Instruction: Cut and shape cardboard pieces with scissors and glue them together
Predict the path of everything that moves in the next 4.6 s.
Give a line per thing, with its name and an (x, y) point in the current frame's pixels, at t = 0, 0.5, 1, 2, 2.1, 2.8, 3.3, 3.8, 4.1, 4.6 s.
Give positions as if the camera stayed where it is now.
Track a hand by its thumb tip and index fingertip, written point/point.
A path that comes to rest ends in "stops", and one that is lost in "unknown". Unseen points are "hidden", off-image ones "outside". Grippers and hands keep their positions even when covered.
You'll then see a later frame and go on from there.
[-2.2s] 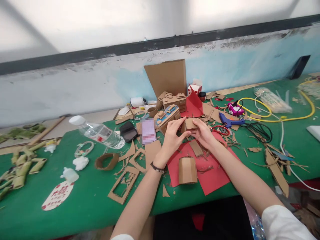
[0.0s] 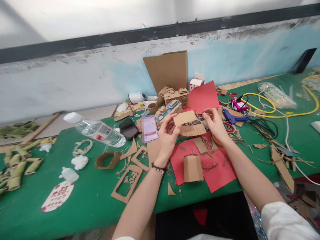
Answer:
long bendable cardboard strip: (190, 125) (187, 125) (188, 127) (189, 133) stops
left hand: (180, 124)/(176, 116) (172, 123)/(171, 112) (184, 126)/(181, 118) (184, 126)/(182, 129) (185, 126)/(184, 125) (183, 126)/(182, 130) (184, 126)/(183, 129) (187, 127)/(186, 127) (187, 127)/(186, 130) (186, 127)/(185, 130)
right hand: (203, 111)/(206, 111) (200, 123)/(200, 110) (192, 126)/(190, 118) (190, 125)/(191, 126) (190, 125)/(190, 126) (189, 127)/(188, 128) (188, 128)/(188, 130) (190, 124)/(189, 123) (190, 125)/(189, 127) (189, 126)/(189, 130)

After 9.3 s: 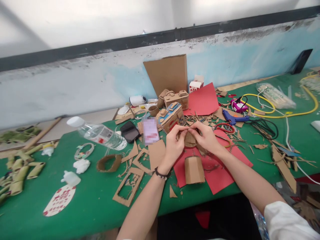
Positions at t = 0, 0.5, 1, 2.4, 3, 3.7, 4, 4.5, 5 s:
long bendable cardboard strip: (190, 137) (190, 137) (190, 138) (194, 130) (188, 143) (187, 146) (185, 148) stops
left hand: (186, 130)/(189, 130) (184, 129)/(187, 129) (186, 130)/(187, 128) (185, 127)/(184, 117) (176, 125)/(188, 121) (186, 126)/(190, 128) (186, 125)/(188, 129) (188, 126)/(186, 131) (187, 125)/(188, 128)
right hand: (190, 129)/(190, 132) (190, 129)/(186, 128) (190, 129)/(186, 128) (201, 116)/(203, 115) (201, 118)/(202, 116) (193, 128)/(193, 125) stops

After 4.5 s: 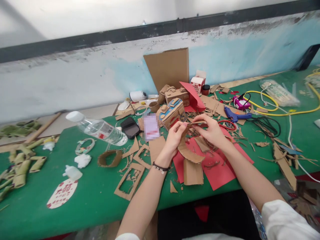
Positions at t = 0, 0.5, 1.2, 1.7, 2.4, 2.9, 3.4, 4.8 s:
long bendable cardboard strip: (186, 145) (184, 146) (182, 143) (163, 132) (158, 132) (179, 141) (184, 151) (173, 133)
short faceted cardboard tube: (193, 172) (193, 172) (193, 172) (192, 175) (196, 128) (201, 127) stops
left hand: (189, 122)/(187, 128) (188, 122)/(189, 125) (177, 118)/(178, 124) (148, 114)/(156, 117) (137, 112)/(154, 111) (174, 122)/(178, 123) (186, 122)/(189, 127) (152, 120)/(156, 119)
right hand: (193, 126)/(193, 122) (193, 126)/(194, 123) (197, 125)/(198, 117) (198, 199)/(178, 180) (193, 134)/(190, 120) (205, 137)/(211, 115) (199, 133)/(191, 127) (183, 145)/(187, 121)

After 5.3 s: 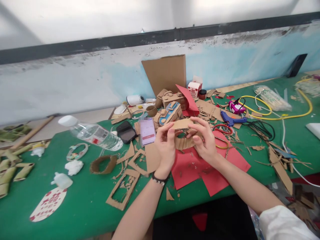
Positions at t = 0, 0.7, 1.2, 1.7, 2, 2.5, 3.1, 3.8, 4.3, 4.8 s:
left hand: (172, 127)/(173, 125) (182, 134)/(181, 130) (178, 130)/(178, 128) (180, 131)/(182, 126) (178, 130)/(183, 126) (183, 128)/(186, 125) (171, 127)/(176, 124) (175, 128)/(180, 122) (177, 129)/(181, 121) (180, 131)/(182, 120)
right hand: (193, 137)/(189, 126) (191, 134)/(196, 133) (195, 130)/(194, 128) (194, 129)/(195, 129) (193, 131)/(193, 129) (193, 128)/(193, 125) (195, 128)/(189, 116) (188, 132)/(185, 123) (190, 130)/(186, 121) (193, 129)/(189, 121)

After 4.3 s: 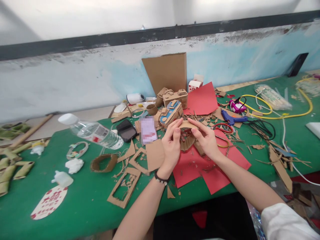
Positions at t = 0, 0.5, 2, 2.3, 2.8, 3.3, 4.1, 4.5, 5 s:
left hand: (178, 128)/(182, 120) (182, 129)/(184, 119) (180, 133)/(180, 117) (179, 131)/(184, 119) (171, 126)/(179, 115) (171, 124)/(178, 116) (180, 127)/(185, 119) (183, 128)/(186, 121) (186, 128)/(189, 123)
right hand: (191, 129)/(187, 120) (194, 127)/(190, 119) (191, 129)/(185, 121) (193, 129)/(188, 118) (202, 122)/(199, 115) (200, 126)/(197, 119) stops

